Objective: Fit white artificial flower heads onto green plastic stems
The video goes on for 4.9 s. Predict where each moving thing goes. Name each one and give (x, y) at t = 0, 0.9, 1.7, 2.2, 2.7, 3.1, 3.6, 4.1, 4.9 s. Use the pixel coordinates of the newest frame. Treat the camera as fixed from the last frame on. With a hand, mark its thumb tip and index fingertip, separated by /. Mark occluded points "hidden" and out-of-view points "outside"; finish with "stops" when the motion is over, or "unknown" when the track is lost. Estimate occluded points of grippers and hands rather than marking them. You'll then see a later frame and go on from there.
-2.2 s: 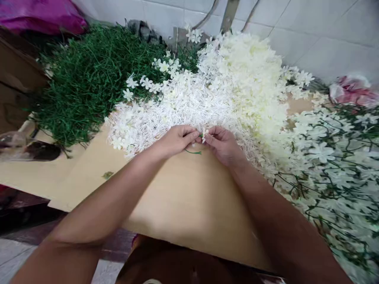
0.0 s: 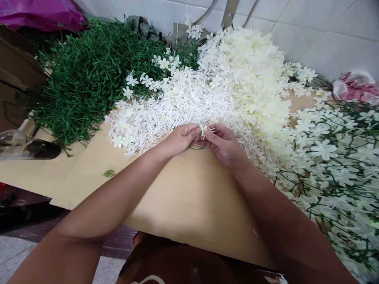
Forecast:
left hand: (204, 130)/(195, 141) (203, 133)/(195, 143) (204, 131)/(197, 141) (207, 130)/(197, 140) (209, 129)/(197, 140) (212, 133)/(200, 131) (208, 131)/(198, 132) (205, 133)/(199, 134) (208, 130)/(194, 136)
right hand: (205, 134)/(207, 133) (201, 141)/(209, 139) (208, 135)/(209, 136) (206, 135)/(208, 136) (206, 134)/(209, 135) (206, 134)/(211, 132) (207, 130)/(207, 131) (203, 135)/(206, 133) (207, 135)/(208, 133)

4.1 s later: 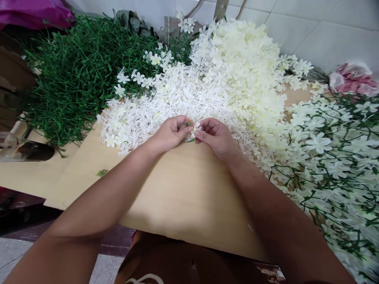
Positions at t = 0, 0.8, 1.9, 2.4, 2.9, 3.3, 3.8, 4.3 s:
green plastic stem: (188, 140) (181, 144) (188, 143) (191, 144) (191, 145) (192, 143) (190, 147) (185, 145)
left hand: (198, 130)/(192, 131) (199, 126)/(187, 133) (201, 127)/(191, 133) (197, 129)/(193, 134) (197, 130)/(193, 137) (197, 128)/(192, 136) (201, 132)/(189, 141) (200, 128)/(187, 139)

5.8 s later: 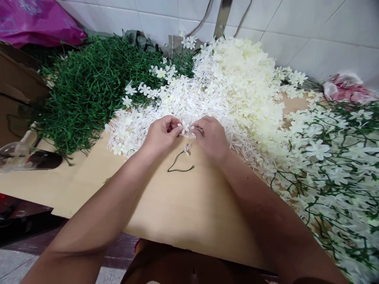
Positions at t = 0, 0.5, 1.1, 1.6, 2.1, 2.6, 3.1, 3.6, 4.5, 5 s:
green plastic stem: (174, 169) (174, 169) (174, 169) (174, 169) (174, 169) (191, 157) (182, 142) (181, 143) (181, 146) (186, 140)
white flower head: (184, 128) (186, 129) (187, 131) (191, 130) (196, 131) (201, 123) (195, 130) (192, 132) (187, 139) (191, 134)
left hand: (182, 128)/(180, 127) (183, 128)/(182, 128) (186, 130)/(184, 131) (191, 130)/(188, 127) (189, 142)/(186, 144) (189, 157)/(188, 159) (190, 133)/(186, 134) (196, 131)/(186, 134) (196, 138)/(184, 140) (194, 133)/(186, 140)
right hand: (193, 128)/(191, 130) (193, 129)/(190, 131) (191, 130)/(191, 134) (190, 128)/(197, 130) (193, 127)/(198, 127) (200, 126)/(202, 125) (197, 130)/(200, 131) (191, 133)/(197, 133) (182, 142)/(192, 139) (188, 137)/(194, 134)

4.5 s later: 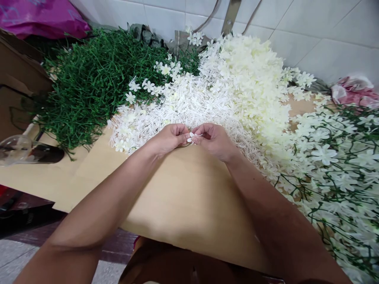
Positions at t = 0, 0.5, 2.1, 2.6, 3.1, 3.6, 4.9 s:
green plastic stem: (185, 145) (189, 139) hidden hidden hidden hidden hidden
green plastic stem: hidden hidden hidden hidden (170, 96) (189, 114) (215, 172)
left hand: (200, 137)/(187, 139) (198, 132)/(190, 139) (203, 133)/(203, 141) (197, 141)/(194, 148) (200, 133)/(201, 137) (192, 121)/(189, 126) (218, 140)/(216, 140)
right hand: (186, 141)/(196, 138) (192, 136)/(198, 134) outside/(344, 76) (172, 104)/(160, 102) (187, 94)/(181, 96) (203, 131)/(198, 133) (224, 153)/(220, 158)

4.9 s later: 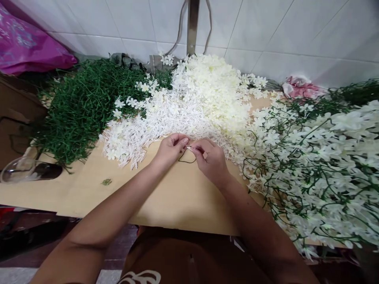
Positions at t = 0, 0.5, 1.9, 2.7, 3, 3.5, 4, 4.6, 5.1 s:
green plastic stem: (185, 161) (189, 158) (189, 158) (189, 158) (189, 158) (195, 159) (188, 156) (185, 159) (181, 161)
white flower head: hidden (190, 128) (199, 144) (196, 147) (195, 148) (205, 144) (201, 147) (198, 148) (194, 152)
thin white plastic stamen: (190, 148) (202, 142) (202, 144) (200, 146) (201, 147) (210, 144) (205, 145) (203, 146) (200, 150)
left hand: (190, 138)/(190, 139) (191, 126)/(193, 125) (203, 144)/(199, 141) (203, 146)/(196, 144) (202, 147)/(195, 145) (191, 153)/(194, 154) (197, 150)/(193, 149) (201, 146)/(192, 149) (198, 150)/(190, 152)
right hand: (194, 147)/(192, 152) (204, 142)/(204, 144) (202, 144)/(202, 148) (200, 146)/(199, 150) (197, 148)/(201, 147) (202, 146)/(207, 145) (201, 148)/(204, 149) (197, 148)/(203, 149) (194, 151)/(201, 153)

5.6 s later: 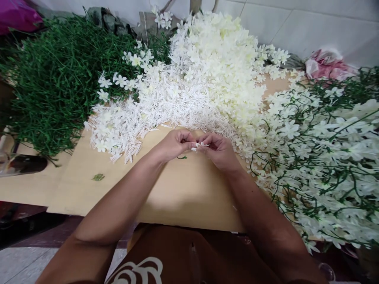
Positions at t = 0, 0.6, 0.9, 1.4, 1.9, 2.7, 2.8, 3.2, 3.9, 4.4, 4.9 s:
green plastic stem: (181, 157) (183, 155) (187, 157) (187, 159) (187, 157) (176, 158) (175, 153) (170, 148) stops
white flower head: (196, 147) (198, 143) (202, 144) (202, 146) (200, 147) (190, 144) (187, 137) (185, 135) (185, 135) (185, 135) hidden
white flower head: hidden hidden hidden hidden hidden hidden hidden hidden (173, 107) (192, 134) (196, 135)
left hand: (203, 147)/(192, 147) (207, 141)/(194, 146) (206, 140)/(195, 148) (208, 143)/(196, 149) (207, 142)/(194, 153) (191, 142)/(183, 151) (183, 136)/(177, 145) (175, 99)/(175, 95) (173, 105)/(171, 103) (194, 129)/(193, 128) (197, 134)/(196, 129)
right hand: (196, 149)/(205, 149) (196, 146)/(204, 144) (201, 145)/(206, 142) (198, 149)/(208, 145) (197, 149)/(206, 147) (206, 155)/(210, 150) (208, 153)/(209, 153) (208, 139)/(207, 138) (218, 135)/(215, 130) (208, 137)/(208, 137) (209, 132)/(214, 135)

